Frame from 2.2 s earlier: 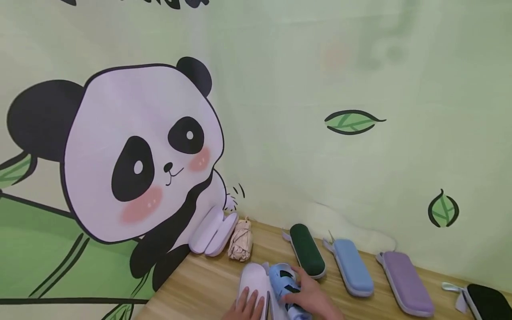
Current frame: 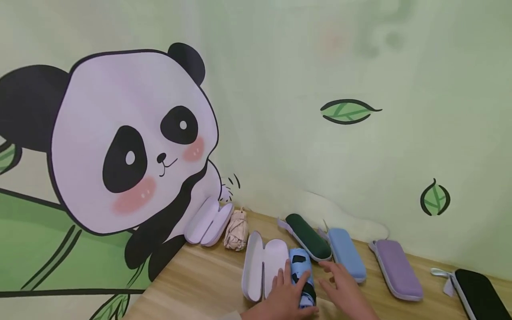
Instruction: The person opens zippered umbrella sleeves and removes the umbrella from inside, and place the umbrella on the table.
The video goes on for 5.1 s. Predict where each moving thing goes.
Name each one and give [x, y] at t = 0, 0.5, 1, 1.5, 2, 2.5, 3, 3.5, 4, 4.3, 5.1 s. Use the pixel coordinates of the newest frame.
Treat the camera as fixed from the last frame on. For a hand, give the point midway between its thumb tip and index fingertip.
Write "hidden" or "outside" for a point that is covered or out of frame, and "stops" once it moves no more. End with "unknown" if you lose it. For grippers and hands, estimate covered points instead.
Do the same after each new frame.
pale lavender zippered umbrella case: [265, 267] [258, 239] [260, 227] [260, 231] stops
blue and black folded umbrella: [302, 277] [288, 247] stops
dark green zippered umbrella case: [307, 237] [307, 237] [307, 237] [307, 237] [314, 240] [317, 244] [316, 268] [318, 287] [322, 300] stops
left hand: [306, 278] [291, 246] [286, 239] [292, 234] [313, 222] [317, 230] [324, 260] [318, 297] [310, 306] [309, 309] [310, 310]
right hand: [310, 263] [316, 266] [315, 269] [326, 270] [331, 272] [333, 273] [333, 273] [330, 268] [322, 278] [324, 280] [330, 283]

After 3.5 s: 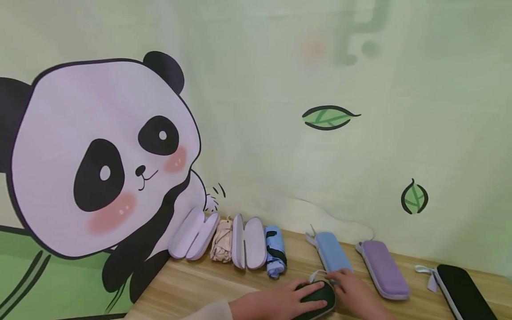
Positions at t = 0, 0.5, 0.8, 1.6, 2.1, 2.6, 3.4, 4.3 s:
dark green zippered umbrella case: [307, 301] [309, 313] [310, 315] [310, 316] [310, 318] [311, 317] [312, 315] [312, 305]
left hand: [309, 304] [302, 313] [301, 317] [301, 318] outside [301, 319] [300, 317] [302, 308]
right hand: [320, 273] [312, 283] [315, 285] [320, 288] [317, 290] [319, 289] [320, 291] [327, 290]

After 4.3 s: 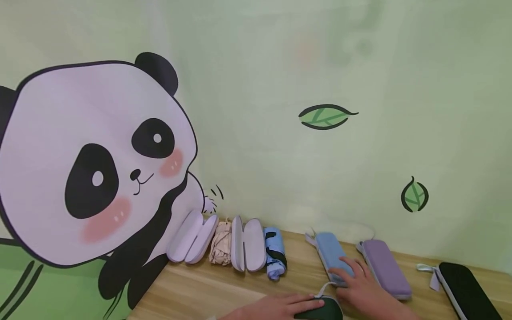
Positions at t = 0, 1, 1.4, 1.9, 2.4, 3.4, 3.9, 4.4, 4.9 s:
dark green zippered umbrella case: [312, 310] [307, 295] [309, 293] [305, 297] [304, 301] [313, 304] [313, 302] stops
left hand: [304, 310] [310, 291] [310, 279] [312, 296] [306, 303] [302, 294] [302, 293] [300, 293] [299, 288]
right hand: [328, 291] [322, 288] [313, 308] [326, 303] [328, 301] [340, 299] [345, 305] [344, 310] [340, 307]

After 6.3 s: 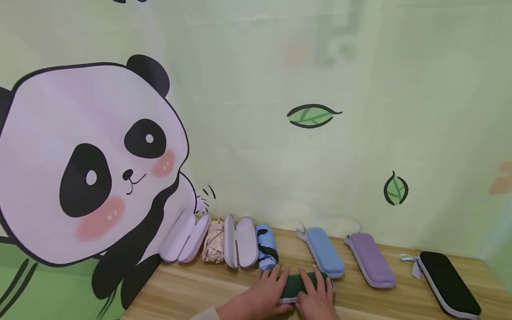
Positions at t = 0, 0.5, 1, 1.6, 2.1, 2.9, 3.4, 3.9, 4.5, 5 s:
dark green zippered umbrella case: [299, 287] [301, 290] [300, 290] [304, 293] [301, 292] [301, 298] [300, 298] [306, 292] [306, 292] [295, 294]
left hand: [287, 278] [287, 277] [285, 278] [290, 280] [304, 284] [304, 292] [306, 298] [306, 307] [301, 304] [286, 299]
right hand: [292, 298] [289, 302] [289, 301] [311, 272] [317, 264] [323, 261] [321, 264] [321, 266] [322, 268] [317, 268]

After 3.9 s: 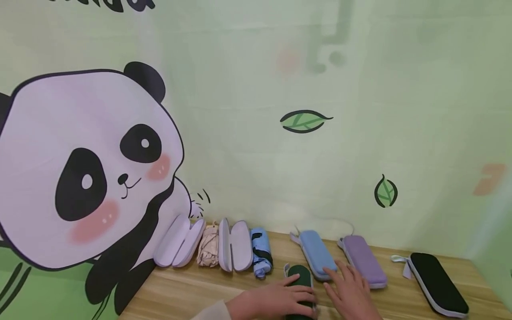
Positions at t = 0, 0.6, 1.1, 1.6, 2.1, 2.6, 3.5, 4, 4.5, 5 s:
dark green zippered umbrella case: [300, 294] [300, 294] [290, 296] [281, 299] [280, 299] [281, 299] [280, 301] [281, 300] [279, 301] [276, 301]
dark green folded umbrella: hidden hidden [295, 296] [295, 296] [294, 297] [296, 297] [299, 300] [310, 295] [323, 299] [314, 301]
left hand: [300, 308] [295, 306] [280, 300] [270, 304] [273, 309] [273, 310] [275, 314] [275, 314] [271, 316] [266, 309]
right hand: [315, 268] [316, 269] [311, 269] [303, 273] [289, 279] [288, 286] [291, 284] [299, 275] [312, 282] [301, 285]

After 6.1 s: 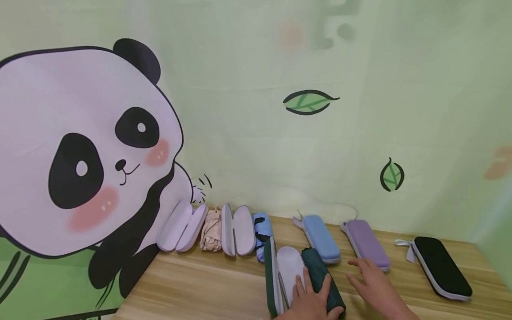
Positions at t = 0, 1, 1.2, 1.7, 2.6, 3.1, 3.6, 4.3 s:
dark green zippered umbrella case: [285, 277] [283, 245] [280, 245] [277, 229] stops
dark green folded umbrella: [323, 282] [315, 250] [312, 247] [305, 233] stops
light blue zippered umbrella case: [321, 239] [321, 239] [321, 239] [321, 239] [325, 235] [324, 242] [327, 260] [309, 288]
left hand: [328, 281] [318, 247] [315, 242] [307, 232] [335, 231] [333, 242] [331, 266] [298, 296]
right hand: [337, 260] [337, 266] [338, 265] [336, 270] [346, 264] [347, 266] [350, 259] [322, 260]

